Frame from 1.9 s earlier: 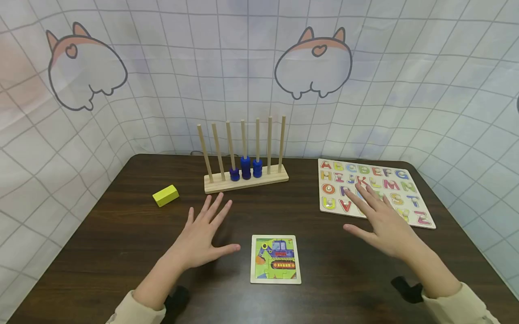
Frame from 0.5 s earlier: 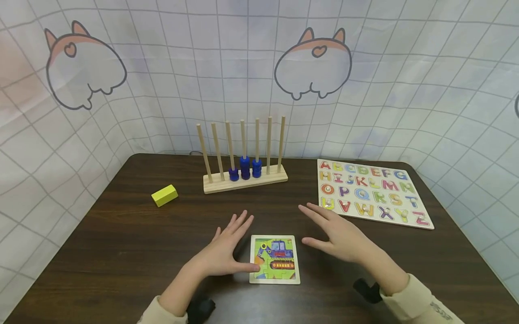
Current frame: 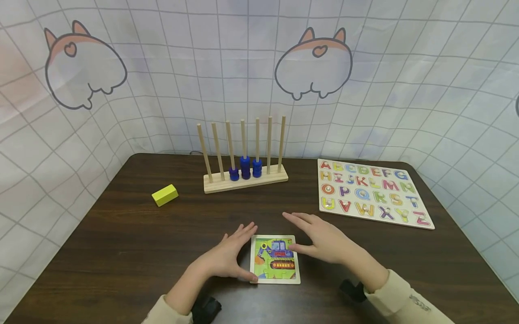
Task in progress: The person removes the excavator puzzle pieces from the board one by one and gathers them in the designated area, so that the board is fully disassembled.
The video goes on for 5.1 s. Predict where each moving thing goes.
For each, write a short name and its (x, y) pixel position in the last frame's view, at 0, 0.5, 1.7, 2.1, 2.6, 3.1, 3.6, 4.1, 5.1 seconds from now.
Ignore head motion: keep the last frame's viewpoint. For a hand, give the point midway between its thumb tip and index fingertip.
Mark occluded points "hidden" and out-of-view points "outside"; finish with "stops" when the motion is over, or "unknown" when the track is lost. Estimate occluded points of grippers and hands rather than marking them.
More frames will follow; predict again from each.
right hand: (284, 228) (274, 232) (262, 241) stops

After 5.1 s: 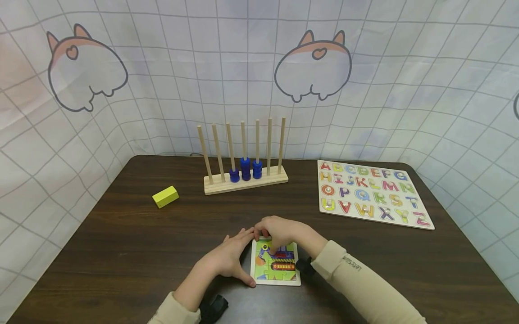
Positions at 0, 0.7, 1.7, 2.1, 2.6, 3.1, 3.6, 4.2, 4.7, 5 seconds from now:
green jigsaw piece with excavator arm joint: (262, 246) (263, 245) (262, 244) (262, 244) (264, 241) (275, 240) (291, 236) (309, 234) (316, 237) (319, 238)
right hand: (262, 244) (262, 244) (261, 244) (261, 244) (263, 240) (273, 237) (289, 234) (307, 232) (314, 234) (316, 235)

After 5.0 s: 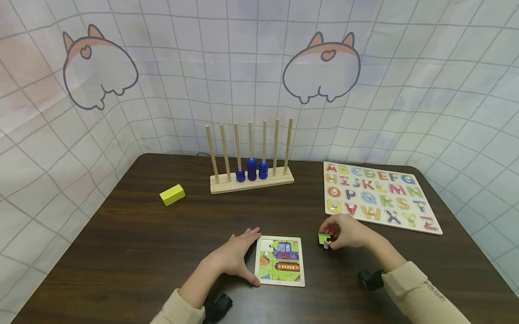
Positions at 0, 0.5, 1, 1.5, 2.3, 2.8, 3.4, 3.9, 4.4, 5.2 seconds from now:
right hand: (321, 236) (322, 236) (322, 235) (318, 233) (297, 234) (285, 237) (278, 241) (276, 245) stops

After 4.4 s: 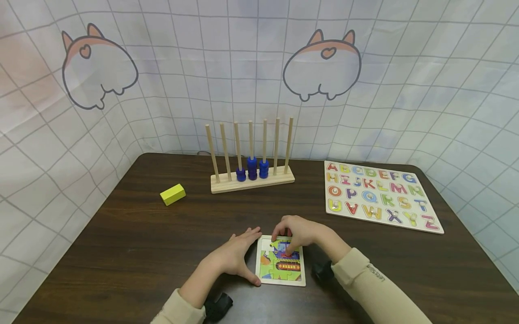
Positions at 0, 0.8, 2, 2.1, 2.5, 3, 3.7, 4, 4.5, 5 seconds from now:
jigsaw piece with yellow boom and blue window: (281, 246) (280, 246) (280, 245) (280, 245) (280, 244) (284, 242) (306, 238) (312, 236) (329, 236) (340, 237)
right hand: (277, 245) (278, 246) (277, 245) (277, 245) (278, 245) (281, 242) (303, 236) (310, 234) (325, 233) (335, 234)

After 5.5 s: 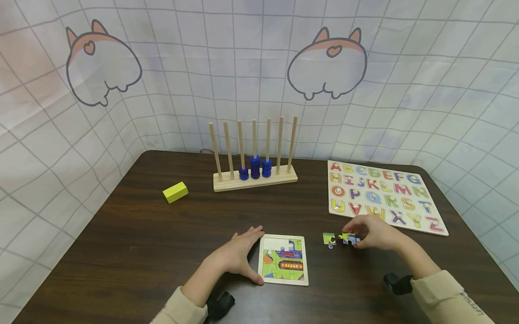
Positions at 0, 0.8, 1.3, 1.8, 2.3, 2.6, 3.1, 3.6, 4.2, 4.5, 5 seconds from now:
right hand: (343, 235) (344, 238) (343, 237) (342, 234) (338, 232) (332, 233) (315, 233) (298, 237) (291, 247) stops

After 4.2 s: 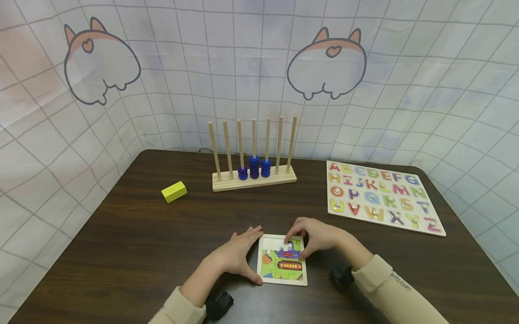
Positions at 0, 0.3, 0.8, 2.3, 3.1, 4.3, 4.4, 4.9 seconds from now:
green jigsaw piece with rear of purple cab: (295, 246) (295, 246) (295, 246) (295, 244) (295, 243) (315, 236) (319, 235) (338, 234)
right hand: (290, 247) (290, 250) (290, 249) (290, 247) (291, 244) (312, 234) (315, 233) (334, 232)

